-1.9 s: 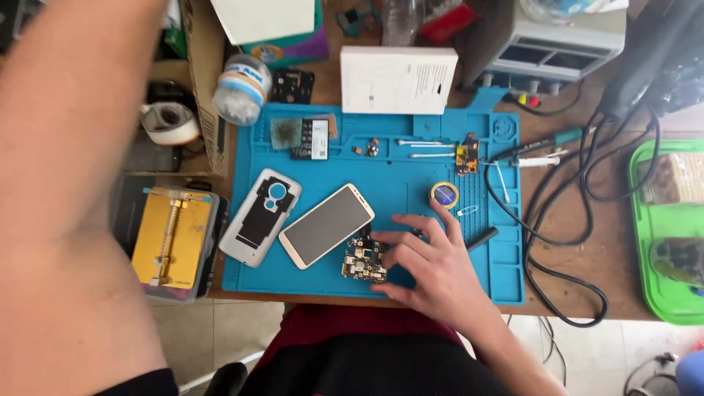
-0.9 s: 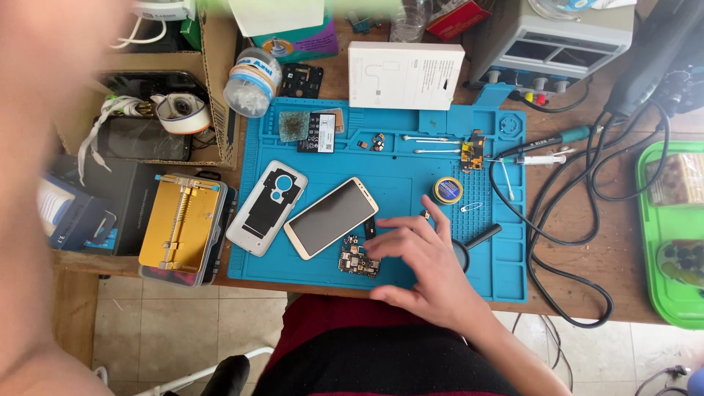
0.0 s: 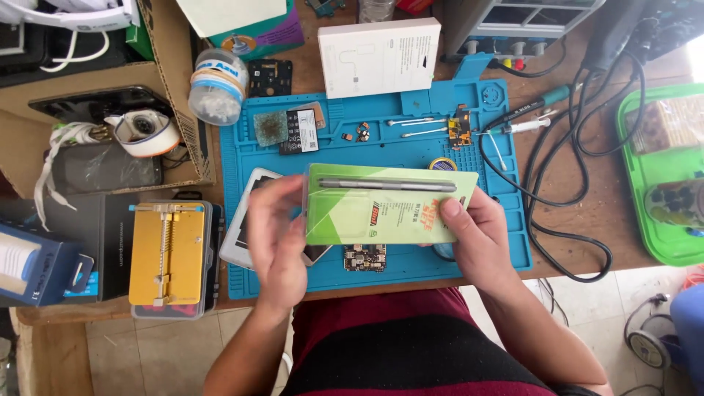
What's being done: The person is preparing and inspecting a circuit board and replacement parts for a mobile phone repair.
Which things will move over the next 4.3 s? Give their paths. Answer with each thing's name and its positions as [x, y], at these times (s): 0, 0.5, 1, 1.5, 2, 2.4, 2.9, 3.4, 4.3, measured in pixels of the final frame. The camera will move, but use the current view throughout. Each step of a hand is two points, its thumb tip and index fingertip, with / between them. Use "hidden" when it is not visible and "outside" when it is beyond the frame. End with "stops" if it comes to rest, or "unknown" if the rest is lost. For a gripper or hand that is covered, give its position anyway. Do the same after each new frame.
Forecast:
green and white packaging card: [389, 207] [411, 226] [417, 216] [416, 230] [425, 221] [414, 217] [400, 208] [399, 202] [228, 145]
clear plastic blister tray: [389, 204] [412, 230] [326, 215] hidden hidden hidden hidden hidden [474, 191]
gray metal tool handle: [387, 185] hidden hidden hidden hidden hidden hidden hidden [463, 213]
left hand: [307, 223]/[306, 185] [353, 259]/[333, 242] [351, 233]/[335, 251] [342, 256]/[319, 238] [345, 220]/[334, 224] [336, 209]/[329, 208] [336, 212]/[335, 202] [335, 194]/[325, 205] [168, 168]/[151, 174]
right hand: [443, 197]/[430, 204] [457, 217]/[473, 208] [472, 216]/[500, 227] [497, 241]/[510, 237] [500, 243]/[507, 246] [470, 242]/[472, 248] [457, 239]/[457, 243] [473, 233]/[470, 205] [533, 196]/[515, 223]

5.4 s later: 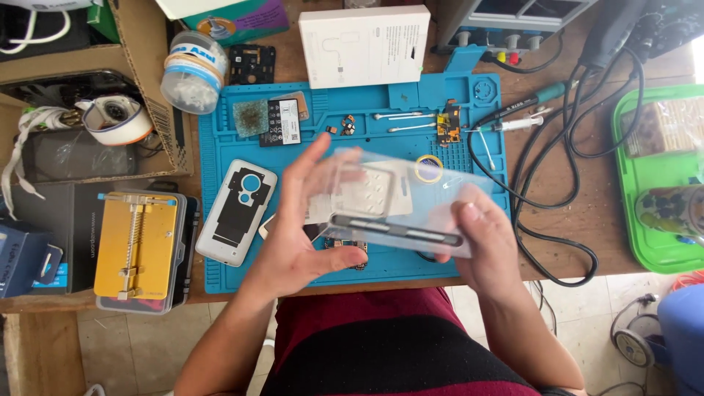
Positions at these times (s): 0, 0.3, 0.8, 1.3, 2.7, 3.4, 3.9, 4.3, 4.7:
clear plastic blister tray: [405, 206] [387, 210] [394, 203] [391, 200] [348, 210] [348, 213] [354, 220] [347, 201] [344, 206]
gray metal tool handle: [396, 230] [378, 233] [388, 223] [385, 227] [357, 236] [359, 234] [363, 241] [351, 244] [347, 244]
left hand: [362, 255]/[324, 139] [349, 221]/[330, 144] [337, 208]/[335, 151] [328, 229]/[333, 156] [363, 275]/[308, 185] [380, 265]/[318, 212] [386, 260]/[338, 216] [379, 250]/[323, 192] [374, 250]/[327, 182]
right hand: [464, 208]/[443, 215] [445, 216]/[433, 237] [457, 212]/[443, 229] [453, 200]/[446, 193] [410, 212]/[432, 200] [441, 240]/[403, 186] [429, 221]/[397, 191] [392, 233]/[389, 201] [370, 257]/[373, 235]

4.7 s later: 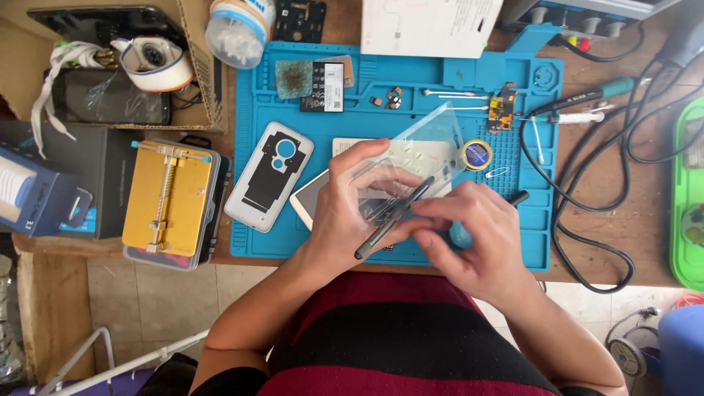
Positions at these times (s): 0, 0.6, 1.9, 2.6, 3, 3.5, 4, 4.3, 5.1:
clear plastic blister tray: [398, 176] [401, 167] [410, 168] [394, 176] [386, 155] [333, 151] [351, 151] [391, 159] [389, 146]
gray metal tool handle: [394, 218] [417, 190] [388, 233] [412, 163] [426, 136] [414, 163] [543, 157] [508, 200] [448, 219]
left hand: [423, 227]/[383, 148] [421, 215]/[379, 138] [420, 212]/[391, 163] [405, 201]/[390, 185] [416, 202]/[371, 171] [354, 184]/[279, 116] [378, 186]/[326, 121] [401, 191]/[351, 111] [398, 222]/[394, 209]
right hand: [417, 234]/[421, 211] [399, 232]/[405, 218] [382, 232]/[397, 222] [393, 215]/[404, 213] [406, 228]/[414, 197] [435, 144]/[428, 141] [503, 160]/[526, 154] [522, 201]/[521, 195] [485, 223]/[474, 225]

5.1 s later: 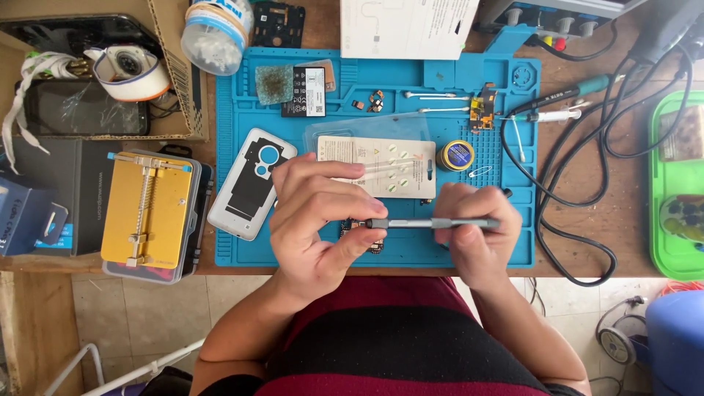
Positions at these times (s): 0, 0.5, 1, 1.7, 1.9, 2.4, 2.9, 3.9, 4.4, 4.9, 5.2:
green and white packaging card: [376, 167] [376, 167] [391, 159] [421, 187] [423, 189] [417, 192] [559, 142] [500, 189] [533, 189] [446, 200] [432, 199]
clear plastic blister tray: [368, 151] [368, 151] [385, 152] [412, 188] [411, 192] [392, 195] [348, 177] [372, 194] [359, 192] [403, 202] [406, 198]
gray metal tool handle: [431, 223] [510, 212] [546, 212] [498, 199] [498, 198] [496, 206] [637, 192] [598, 203] [633, 205] [528, 200] [510, 197]
left hand: [380, 230]/[377, 216] [391, 204]/[378, 146] [378, 198]/[376, 114] [417, 221]/[400, 184] [413, 231]/[392, 220] [386, 234]/[357, 232] [349, 217]/[325, 227] [370, 224]/[346, 227] [359, 225]/[333, 230] [381, 227]/[358, 227] [388, 247]/[349, 166]
right hand: [467, 227]/[458, 228] [544, 215]/[528, 229] [533, 192]/[558, 213] [463, 195]/[449, 174] [469, 190]/[454, 179] [475, 192]/[454, 181] [621, 156]/[609, 147] [552, 185]/[561, 180] [587, 181]/[596, 183] [499, 192]/[489, 191] [481, 191]/[468, 195]

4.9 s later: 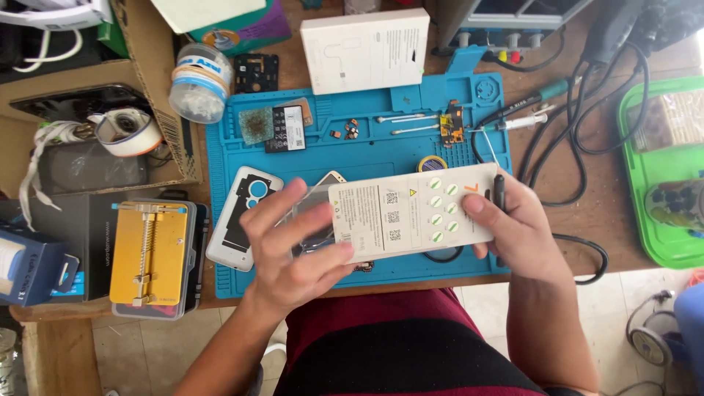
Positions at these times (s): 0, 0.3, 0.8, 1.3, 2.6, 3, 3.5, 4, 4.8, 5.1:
green and white packaging card: [414, 212] [402, 213] [376, 210] [295, 150] outside outside outside outside hidden hidden
clear plastic blister tray: [380, 218] [384, 214] [378, 207] [305, 148] hidden hidden hidden hidden hidden hidden
gray metal tool handle: [499, 204] [484, 203] [477, 219] [412, 172] [386, 208] [387, 243] [374, 259] [371, 250] [389, 250] [388, 256]
left hand: [363, 244]/[337, 245] [372, 261]/[322, 191] [372, 252]/[332, 177] [272, 230]/[189, 180] [349, 225]/[354, 215] [373, 264]/[384, 232] [374, 274]/[385, 251] [380, 265]/[376, 246] [389, 269]/[390, 238] [396, 278]/[376, 254]
right hand: [471, 199]/[465, 199] [456, 200]/[447, 205] [460, 204]/[437, 211] [381, 169]/[408, 211] [452, 182]/[433, 190] [418, 219]/[407, 252] [391, 251]/[390, 279] [390, 251]/[385, 264] [399, 250]/[392, 248] [390, 264]/[383, 252]

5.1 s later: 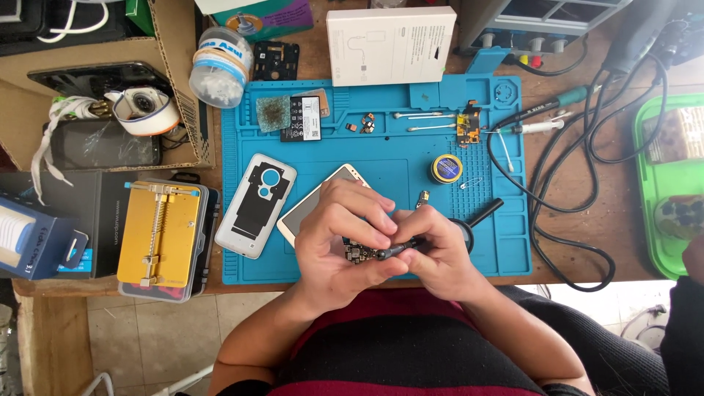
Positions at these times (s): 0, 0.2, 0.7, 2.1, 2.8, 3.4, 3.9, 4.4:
gray metal tool handle: [398, 249] [403, 248] [399, 252] [403, 255] [400, 272] [436, 223] [493, 200] [460, 199]
left hand: [408, 269]/[388, 245] [405, 274]/[393, 247] [412, 268]/[377, 256] [394, 267]/[390, 257] [400, 279]/[400, 256] [384, 235]/[379, 181] [383, 241]/[362, 245] [347, 161]/[339, 135]
right hand: [399, 256]/[391, 245] [398, 258]/[396, 244] [400, 258]/[388, 245] [387, 268]/[382, 253] [402, 279]/[397, 264] [447, 231]/[422, 223] [498, 211]/[483, 204] [469, 209]/[447, 203]

